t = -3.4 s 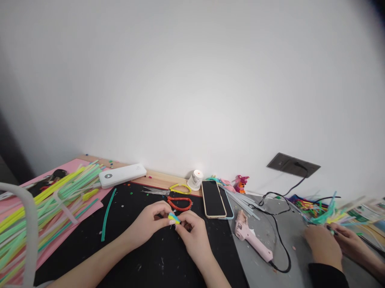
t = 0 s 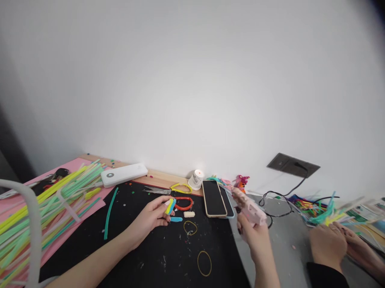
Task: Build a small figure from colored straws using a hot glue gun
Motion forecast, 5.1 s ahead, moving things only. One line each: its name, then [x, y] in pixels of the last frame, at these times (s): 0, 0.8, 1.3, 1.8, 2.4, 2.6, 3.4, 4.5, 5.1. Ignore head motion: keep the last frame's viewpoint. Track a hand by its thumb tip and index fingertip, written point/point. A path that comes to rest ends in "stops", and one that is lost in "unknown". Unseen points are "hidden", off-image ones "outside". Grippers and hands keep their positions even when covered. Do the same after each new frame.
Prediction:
small yellow and blue straw figure: [170, 206] [172, 210] [173, 211] [172, 213] [173, 213] [172, 212] [172, 214] stops
pink hot glue gun: hidden [197, 223] [197, 223] [199, 221] [198, 222] [197, 224] [197, 223] hidden [201, 216]
left hand: [172, 202]/[175, 199] [174, 205]/[179, 202] [174, 205]/[179, 203] [175, 207]/[179, 205] [176, 207]/[178, 205] [175, 206]/[178, 205] [175, 207]/[177, 207] stops

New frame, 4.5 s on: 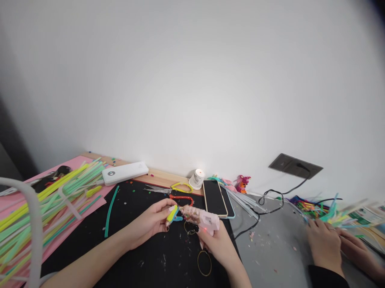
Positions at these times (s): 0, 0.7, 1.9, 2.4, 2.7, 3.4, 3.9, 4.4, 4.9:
pink hot glue gun: hidden [201, 216] [198, 223] [199, 221] [201, 217] [198, 222] stops

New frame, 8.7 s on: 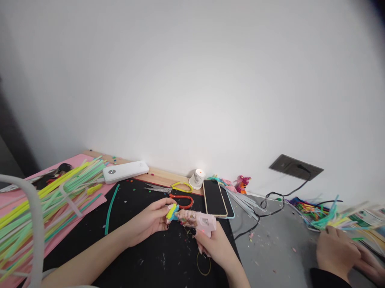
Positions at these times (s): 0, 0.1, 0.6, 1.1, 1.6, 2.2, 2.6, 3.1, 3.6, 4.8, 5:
right hand: [192, 230]/[189, 224] [192, 230]/[189, 225] [192, 237]/[188, 228] [193, 234]/[188, 227] [192, 234]/[189, 229] [193, 236]/[190, 233] [192, 234]/[189, 227] [193, 232]/[189, 228] [194, 234]/[190, 228] [195, 227]/[190, 220] [195, 226]/[190, 219]

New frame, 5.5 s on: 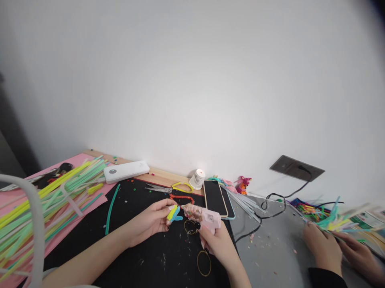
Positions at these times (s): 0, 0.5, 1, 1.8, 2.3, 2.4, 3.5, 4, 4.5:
small yellow and blue straw figure: [173, 213] [172, 211] [172, 209] [171, 207] [171, 205] [171, 206] [174, 209] [176, 210] [175, 213]
pink hot glue gun: [203, 216] [223, 220] [253, 245] [251, 240] stops
short white straw piece: hidden [190, 214] [190, 214] [190, 214] [187, 214] [188, 214] [184, 205] [181, 207] [180, 209]
left hand: [177, 207]/[178, 207] [176, 205]/[177, 204] [175, 204]/[177, 203] [173, 202]/[175, 199] [173, 200]/[175, 197] [173, 200]/[174, 197] [175, 204]/[176, 201] [176, 206]/[177, 202] [178, 209]/[176, 206]
right hand: [196, 225]/[191, 223] [214, 227]/[208, 209] [256, 259]/[252, 243] [229, 217]/[222, 212] [196, 216]/[188, 216] [196, 217]/[188, 216] [187, 210]/[186, 204] [185, 211]/[183, 205] [183, 214]/[179, 208]

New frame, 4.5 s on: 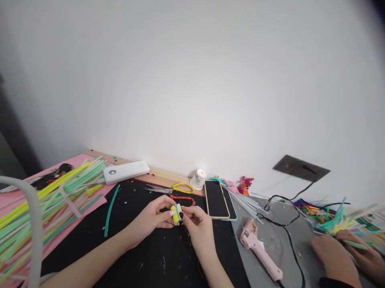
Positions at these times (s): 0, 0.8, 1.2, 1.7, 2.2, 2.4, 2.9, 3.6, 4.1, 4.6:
short blue straw piece: [178, 220] [178, 220] [178, 220] [185, 208] [177, 210] stops
right hand: [183, 215]/[179, 209] [180, 216]/[177, 220] [189, 208]/[182, 212] [192, 214]/[187, 213] [186, 214]/[179, 216] [186, 214]/[180, 217] [190, 212]/[184, 210] [189, 213]/[181, 208] [189, 213]/[180, 213] [188, 213]/[178, 213]

